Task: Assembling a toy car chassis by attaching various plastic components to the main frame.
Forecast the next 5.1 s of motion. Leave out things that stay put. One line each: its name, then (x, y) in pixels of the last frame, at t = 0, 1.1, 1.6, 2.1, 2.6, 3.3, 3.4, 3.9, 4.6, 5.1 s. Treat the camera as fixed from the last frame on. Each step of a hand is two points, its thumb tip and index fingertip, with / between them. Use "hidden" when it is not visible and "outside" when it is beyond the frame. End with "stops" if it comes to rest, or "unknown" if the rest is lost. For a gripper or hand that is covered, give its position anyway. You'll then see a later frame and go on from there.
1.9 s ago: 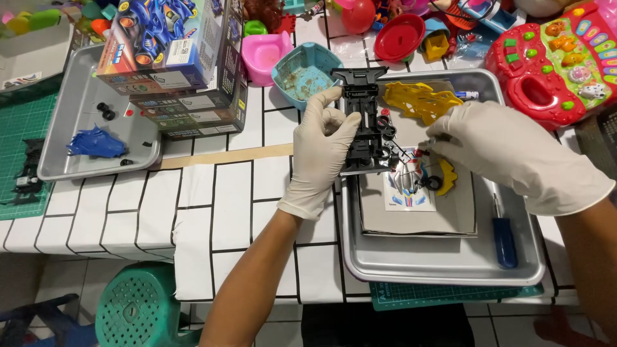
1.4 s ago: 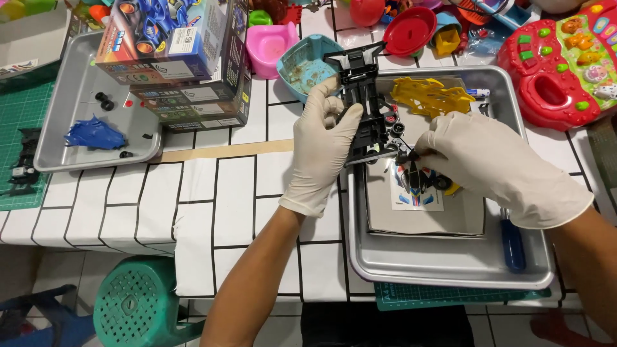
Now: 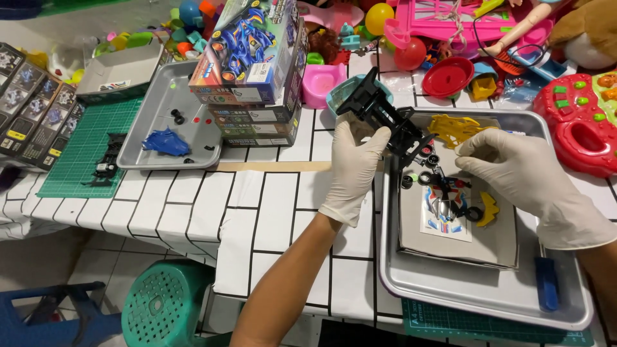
black toy car chassis: (386, 118) (444, 194) (448, 176) (450, 182) (446, 183) (446, 188) (445, 188) (448, 183) (443, 187) (439, 188)
left hand: (385, 128)/(368, 109) (448, 192)/(459, 177) (448, 176)/(455, 151) (453, 185)/(461, 159) (447, 185)/(454, 171) (444, 180)/(452, 172) (443, 179)/(450, 166) (450, 179)/(451, 164) (443, 177)/(449, 166) (446, 174)/(453, 159)
right hand: (459, 166)/(463, 159) (474, 156)/(475, 154) (476, 159)/(469, 151) (466, 158)/(469, 153) (463, 162)/(465, 157) (474, 155)/(475, 152) (485, 159)/(468, 153) (460, 164)/(457, 153) (459, 169)/(455, 157) (456, 172)/(452, 157)

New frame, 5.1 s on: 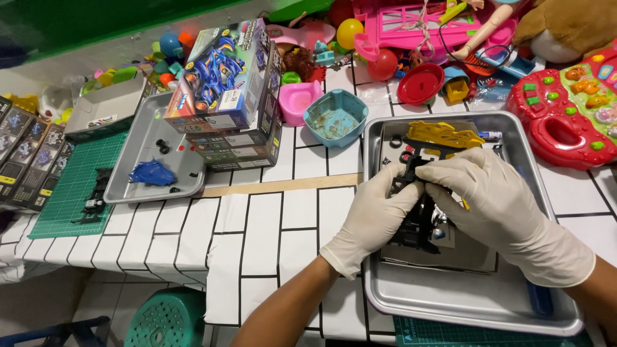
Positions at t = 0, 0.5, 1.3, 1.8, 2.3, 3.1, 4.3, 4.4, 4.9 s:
black toy car chassis: (415, 198) (416, 197) (358, 149) (365, 151) (369, 152) (376, 155) (409, 174) (412, 177) (415, 178)
left hand: (419, 183)/(426, 167) (421, 185)/(427, 170) (354, 140)/(337, 125) (362, 145)/(351, 127) (367, 149)/(363, 132) (373, 152)/(371, 133) (406, 172)/(391, 143) (411, 177)/(399, 147) (418, 180)/(397, 147)
right hand: (430, 179)/(423, 167) (435, 179)/(422, 162) (445, 196)/(448, 191) (447, 210)/(437, 209) (442, 224)/(436, 222) (441, 190)/(431, 184) (422, 150)/(425, 143) (420, 150)/(422, 143) (430, 146)/(426, 144)

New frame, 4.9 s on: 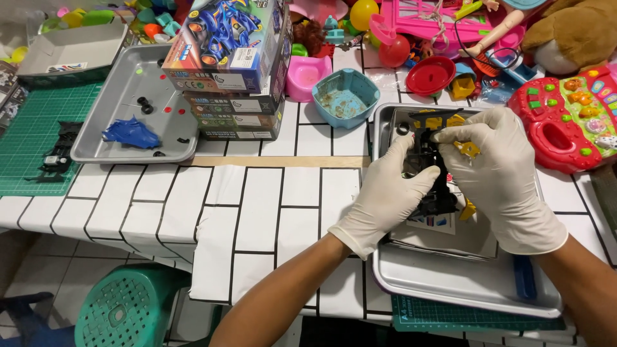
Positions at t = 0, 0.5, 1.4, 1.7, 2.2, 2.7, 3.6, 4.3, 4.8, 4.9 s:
right hand: (447, 136)/(446, 133) (444, 139)/(442, 134) (444, 138)/(444, 136) (443, 143)/(443, 135) (463, 134)/(451, 131) (444, 145)/(429, 137) (437, 148)/(437, 136) (441, 150)/(437, 133) (440, 150)/(443, 128) (453, 140)/(461, 115)

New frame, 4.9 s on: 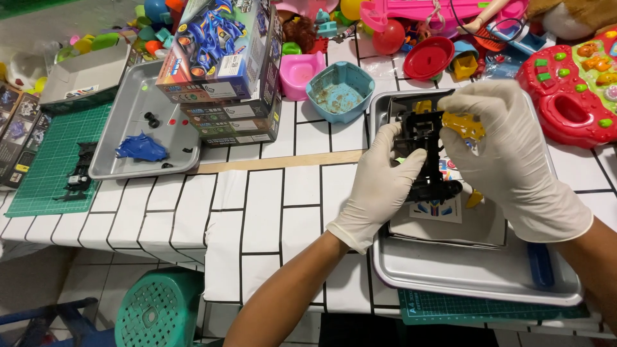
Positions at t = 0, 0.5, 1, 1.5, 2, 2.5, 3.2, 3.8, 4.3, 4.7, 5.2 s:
black toy car chassis: (425, 152) (379, 124) (377, 123) (371, 121) stops
yellow car body shell: (453, 120) (453, 120) (453, 120) (453, 120) (444, 123) (451, 103) (448, 143) (441, 125) (413, 114) stops
small curved yellow plastic piece: (474, 198) (474, 198) (474, 198) (474, 198) (474, 198) (474, 198) (474, 198) (474, 198) (474, 198) (476, 198) (495, 175)
left hand: (422, 150)/(408, 123) (373, 119)/(356, 98) (367, 119)/(357, 95) (362, 117)/(355, 91) (365, 119)/(360, 92) (363, 118)/(358, 91) (365, 120)/(357, 93) (367, 118)/(359, 94) (365, 117)/(359, 93) stops
right hand: (447, 126)/(451, 99) (440, 154)/(444, 132) (459, 139)/(447, 110) (448, 169)/(422, 169) (488, 124)/(489, 120) (481, 108)/(489, 111) (472, 136)/(483, 128) (471, 144)/(468, 141) (468, 138)/(478, 129) (490, 202)/(478, 187) (487, 165)/(501, 175)

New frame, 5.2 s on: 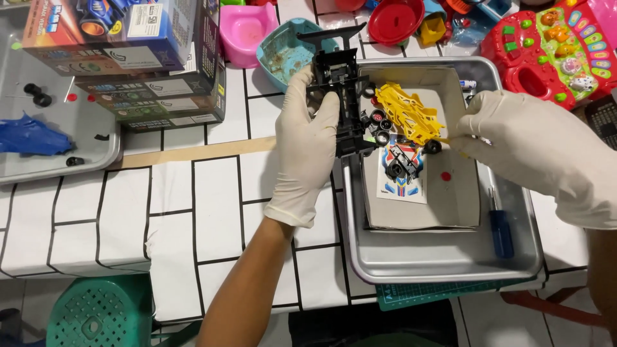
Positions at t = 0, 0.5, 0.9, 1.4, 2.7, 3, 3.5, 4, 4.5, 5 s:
black toy car chassis: (343, 96) (337, 96) (331, 94) (328, 92) (332, 94) (337, 99) (345, 106) (350, 107) (349, 108) (357, 114)
yellow car body shell: (410, 114) (410, 114) (410, 114) (410, 114) (410, 114) (410, 114) (410, 114) (437, 78) (465, 70) (448, 81)
small curved yellow plastic piece: (461, 149) (451, 156) (443, 160) (433, 167) stops
left hand: (330, 93)/(325, 64) (326, 90)/(318, 61) (322, 90)/(307, 60) (319, 88)/(303, 61) (321, 92)/(312, 62) (327, 92)/(318, 68) (334, 99)/(323, 76) (337, 99)/(325, 74) (337, 98)/(326, 74) (347, 107)/(335, 77)
right hand: (458, 142)/(469, 151) (398, 181)/(403, 169) (391, 145)/(383, 130) (385, 131)/(370, 121) (442, 111)/(437, 90) (436, 120)/(428, 97) (451, 115)/(445, 86) (431, 158)/(435, 130) (477, 99)/(478, 93) (479, 93)/(467, 72)

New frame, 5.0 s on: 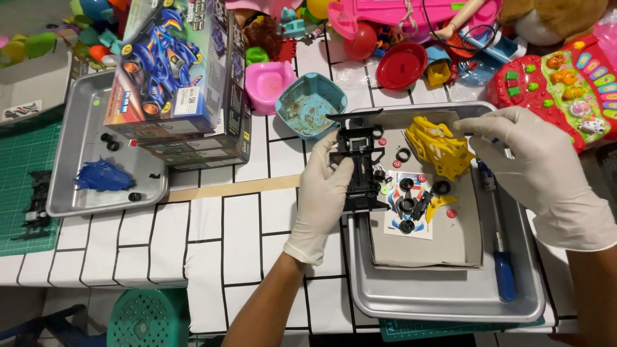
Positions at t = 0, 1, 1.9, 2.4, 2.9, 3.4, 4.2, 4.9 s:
black toy car chassis: (359, 164) (367, 175) (362, 176) (364, 181) (362, 183) (362, 183) (362, 177) (364, 178)
left hand: (349, 159)/(340, 132) (358, 167)/(347, 137) (349, 159)/(340, 134) (348, 154)/(352, 150) (349, 155)/(353, 154) (350, 156)/(352, 158) (341, 156)/(344, 141) (343, 155)/(351, 144)
right hand: (474, 142)/(461, 125) (372, 158)/(370, 148) (376, 153)/(370, 133) (374, 160)/(370, 138) (376, 162)/(378, 147) (375, 158)/(371, 143) (385, 154)/(377, 134) (386, 152)/(385, 133)

